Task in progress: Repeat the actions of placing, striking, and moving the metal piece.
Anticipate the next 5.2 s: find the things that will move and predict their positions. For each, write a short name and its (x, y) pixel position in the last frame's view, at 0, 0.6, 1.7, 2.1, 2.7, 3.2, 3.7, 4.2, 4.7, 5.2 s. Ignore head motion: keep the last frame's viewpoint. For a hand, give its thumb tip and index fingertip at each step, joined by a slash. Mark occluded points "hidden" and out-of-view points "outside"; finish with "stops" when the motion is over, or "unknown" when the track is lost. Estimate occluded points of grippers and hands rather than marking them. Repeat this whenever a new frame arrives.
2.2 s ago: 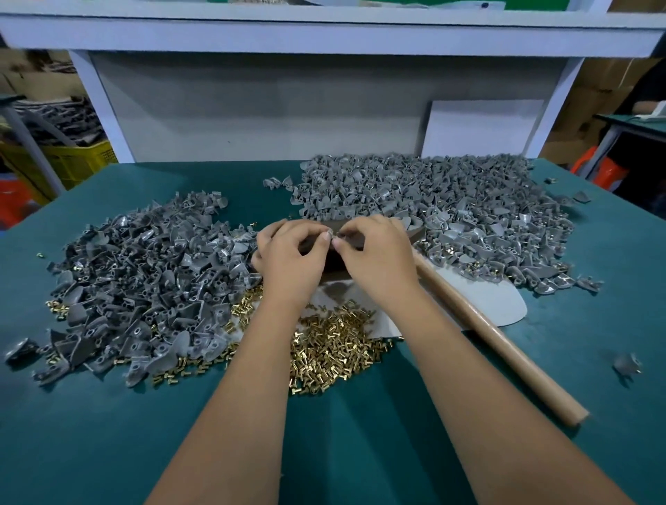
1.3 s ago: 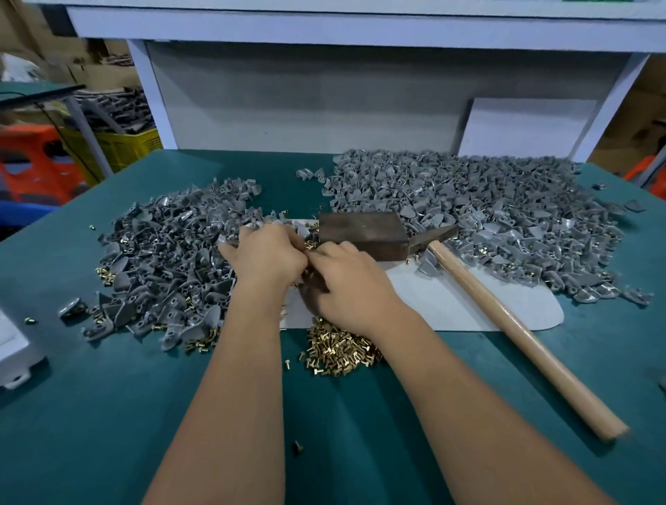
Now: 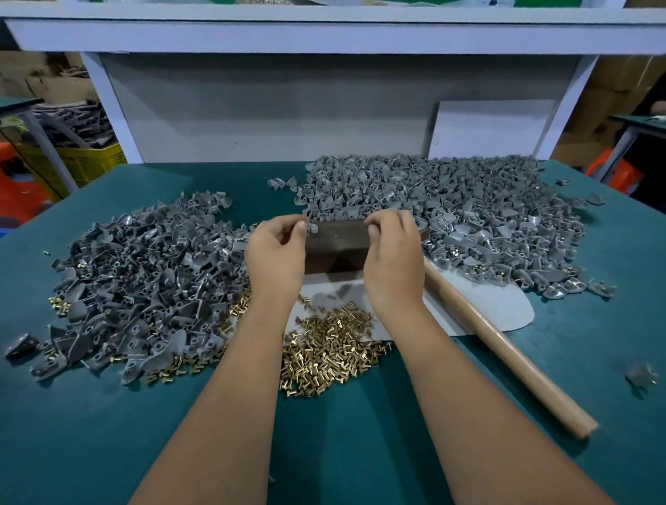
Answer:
small gray metal piece: (312, 227) (326, 243) (333, 247) (337, 244) (337, 246) (342, 246) (338, 245) (337, 246) (340, 243) (343, 245)
left hand: (299, 222)/(306, 216) (318, 229)/(321, 230) (320, 252)/(330, 219) (334, 250)/(337, 223) (336, 250)/(337, 226) (335, 247)/(336, 226) (338, 249)/(336, 228) (336, 251)/(335, 223) (336, 246)/(332, 218) (336, 245)/(337, 231)
right hand: (374, 224)/(366, 223) (355, 236)/(349, 231) (346, 238)/(341, 236) (342, 240)/(337, 240) (342, 236)/(338, 247) (354, 225)/(341, 233) (340, 238)/(339, 242) (341, 237)/(336, 242) (348, 231)/(340, 226) (413, 259)/(419, 268)

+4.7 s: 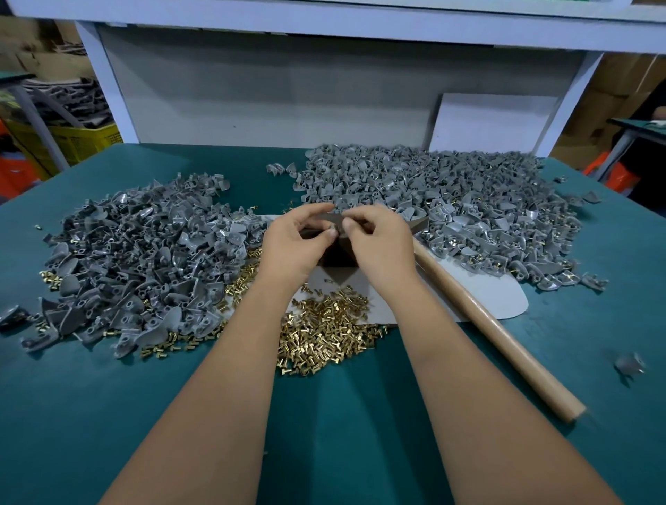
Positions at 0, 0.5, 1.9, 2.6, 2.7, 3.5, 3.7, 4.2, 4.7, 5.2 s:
hammer with wooden handle: (476, 313) (476, 312) (461, 253) (459, 267) (458, 258) (463, 261) (463, 270) (481, 305) (479, 312) (479, 312)
left hand: (336, 232)/(333, 203) (335, 230)/(336, 216) (331, 223)/(334, 220) (331, 220)/(333, 216) (330, 220)/(331, 218) (331, 221)/(334, 220) (330, 220)/(335, 220) (330, 218)/(336, 223) (334, 227)/(340, 222) (337, 232)/(338, 225)
right hand: (348, 217)/(340, 212) (411, 247)/(417, 257) (383, 194)/(371, 197) (370, 216)/(354, 210) (375, 197)/(360, 188) (376, 194)/(361, 182) (374, 215)/(361, 207) (422, 240)/(425, 236) (344, 234)/(352, 219) (352, 227)/(351, 223)

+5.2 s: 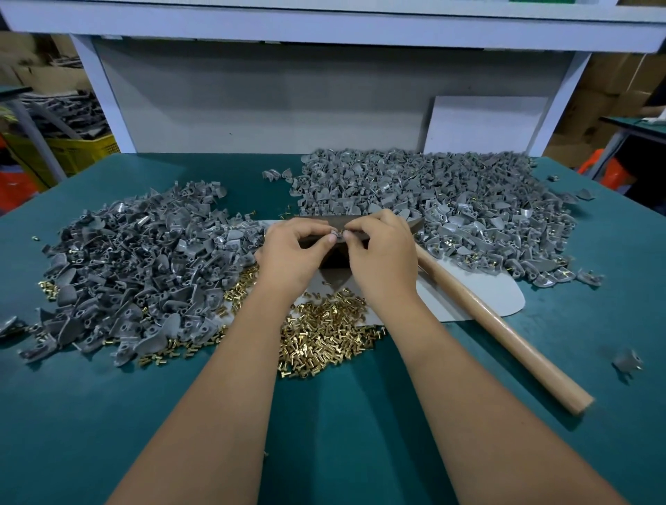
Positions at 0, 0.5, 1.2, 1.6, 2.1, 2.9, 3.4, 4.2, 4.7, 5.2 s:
small gray metal piece: (339, 234) (336, 232) (336, 233) (340, 226) (365, 194) hidden hidden hidden hidden hidden
left hand: (333, 234)/(334, 227) (332, 229)/(333, 225) (330, 229)/(334, 226) (325, 224)/(336, 225) (312, 211)/(330, 220) (241, 237)/(260, 207) (242, 258)/(261, 238) (305, 234)/(303, 213) (290, 233)/(304, 209) (301, 233)/(308, 218)
right hand: (347, 228)/(346, 225) (342, 224)/(337, 227) (345, 229)/(339, 230) (342, 232)/(339, 216) (364, 187)/(366, 177) (304, 261)/(293, 260) (297, 289)/(302, 283) (292, 286)/(301, 282) (291, 284)/(301, 280) (315, 240)/(315, 242)

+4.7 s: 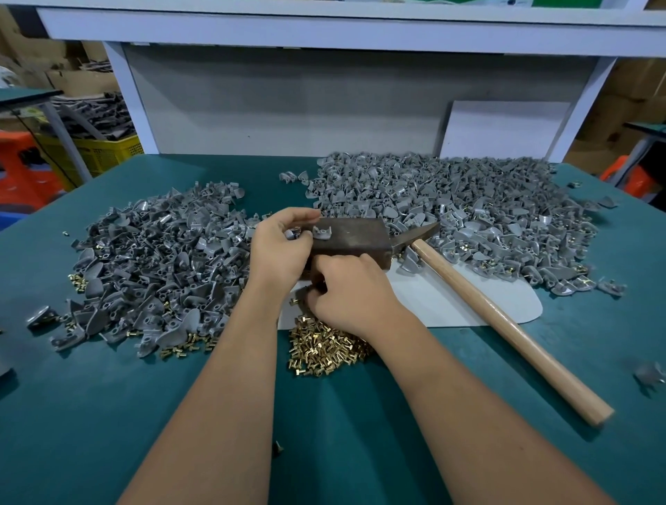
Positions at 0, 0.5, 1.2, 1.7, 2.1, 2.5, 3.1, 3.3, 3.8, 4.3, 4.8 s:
small gray metal piece: (322, 233) (325, 237) (346, 240) stops
left hand: (307, 235)/(321, 211) (317, 235)/(325, 220) (340, 241)/(341, 210) (340, 243)/(343, 211) (341, 241)/(343, 212) (339, 238)/(343, 211) (336, 237)/(340, 211) (338, 238)/(340, 212) (340, 238)/(343, 214) (344, 237)/(348, 216) (344, 238)/(347, 221)
right hand: (308, 285)/(317, 281) (332, 243)/(332, 245) (355, 235)/(355, 206) (354, 239)/(350, 201) (351, 238)/(348, 200) (350, 232)/(346, 197) (369, 227)/(362, 216) (359, 229)/(352, 225) (349, 229)/(346, 230) stops

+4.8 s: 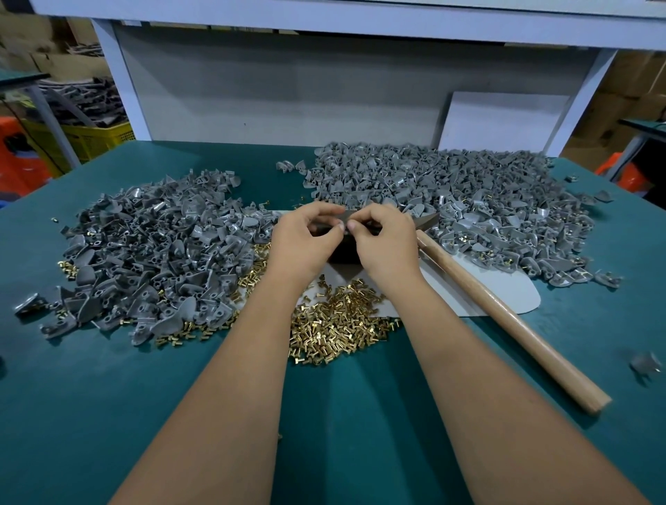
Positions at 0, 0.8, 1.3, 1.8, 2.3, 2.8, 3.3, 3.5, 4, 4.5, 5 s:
hammer with wooden handle: (487, 301) (487, 301) (487, 301) (487, 301) (487, 301) (487, 301) (488, 301) (488, 300) (495, 268) (496, 247) (482, 254)
right hand: (350, 218)/(346, 223) (348, 211)/(344, 218) (350, 215)/(346, 220) (350, 218)/(346, 223) (356, 213)/(346, 219) (368, 209)/(352, 213) (419, 246)/(438, 236) (426, 245)/(433, 249) (416, 193)/(414, 181) (393, 191)/(389, 182) (384, 204)/(375, 192)

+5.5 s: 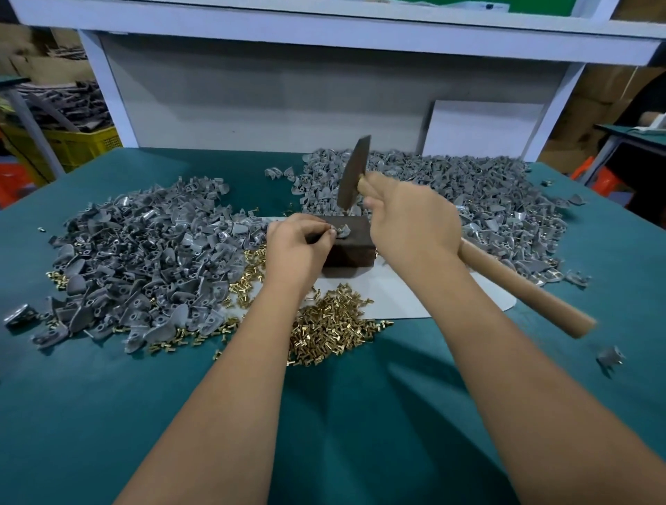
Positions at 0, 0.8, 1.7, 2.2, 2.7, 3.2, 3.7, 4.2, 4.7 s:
hammer with wooden handle: (461, 249) (471, 300) (466, 297) stops
small gray metal piece: hidden hidden hidden hidden (273, 226) (333, 233) stops
left hand: (330, 228)/(332, 225) (331, 226)/(334, 226) (300, 205)/(318, 205) (233, 248)/(238, 240) (272, 210)/(263, 194) (319, 216)/(329, 212) (334, 234)/(339, 226) stops
right hand: (373, 199)/(369, 191) (405, 229)/(412, 231) (339, 224)/(337, 202) (283, 281)/(276, 280) (304, 237)/(302, 236) (360, 219)/(353, 214) (345, 230)/(330, 225) (350, 224)/(327, 213) (347, 228)/(320, 200)

